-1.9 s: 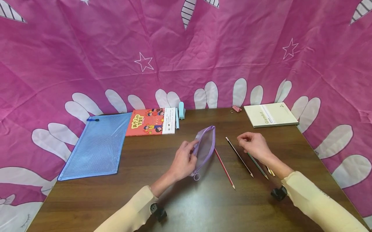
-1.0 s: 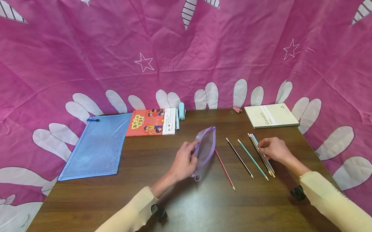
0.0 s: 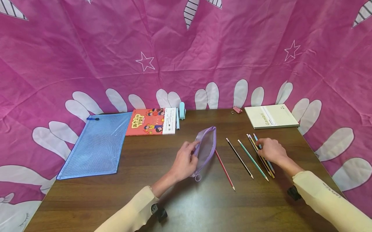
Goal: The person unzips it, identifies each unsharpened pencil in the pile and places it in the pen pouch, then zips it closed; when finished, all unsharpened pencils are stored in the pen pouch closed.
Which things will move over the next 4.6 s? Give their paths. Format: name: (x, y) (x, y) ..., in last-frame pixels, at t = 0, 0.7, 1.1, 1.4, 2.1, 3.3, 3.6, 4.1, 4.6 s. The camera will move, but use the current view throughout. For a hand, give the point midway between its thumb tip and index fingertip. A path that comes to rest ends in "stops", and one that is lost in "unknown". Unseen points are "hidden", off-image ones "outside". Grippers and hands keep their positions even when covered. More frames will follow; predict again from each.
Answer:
yellow pencil: (261, 157) (260, 156) (260, 156) (262, 154) (251, 150) (217, 140) (212, 143) (207, 145) (206, 145)
right hand: (257, 148) (255, 148) (254, 147) (256, 146) (249, 140) (219, 134) (214, 137) (207, 144) (206, 147)

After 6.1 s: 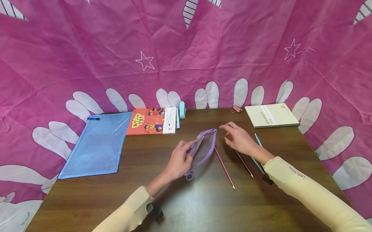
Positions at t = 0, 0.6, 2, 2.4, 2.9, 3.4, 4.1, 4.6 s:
purple mesh pen pouch: (202, 150) (193, 154) (182, 152) (189, 149) (192, 150) (193, 149) (185, 152) (182, 150)
left hand: (191, 148) (181, 151) (162, 156) (162, 158) (163, 159) (165, 159) (163, 159) (153, 157)
right hand: (221, 133) (210, 139) (181, 153) (160, 161) (158, 163) (163, 162) (176, 154) (209, 145)

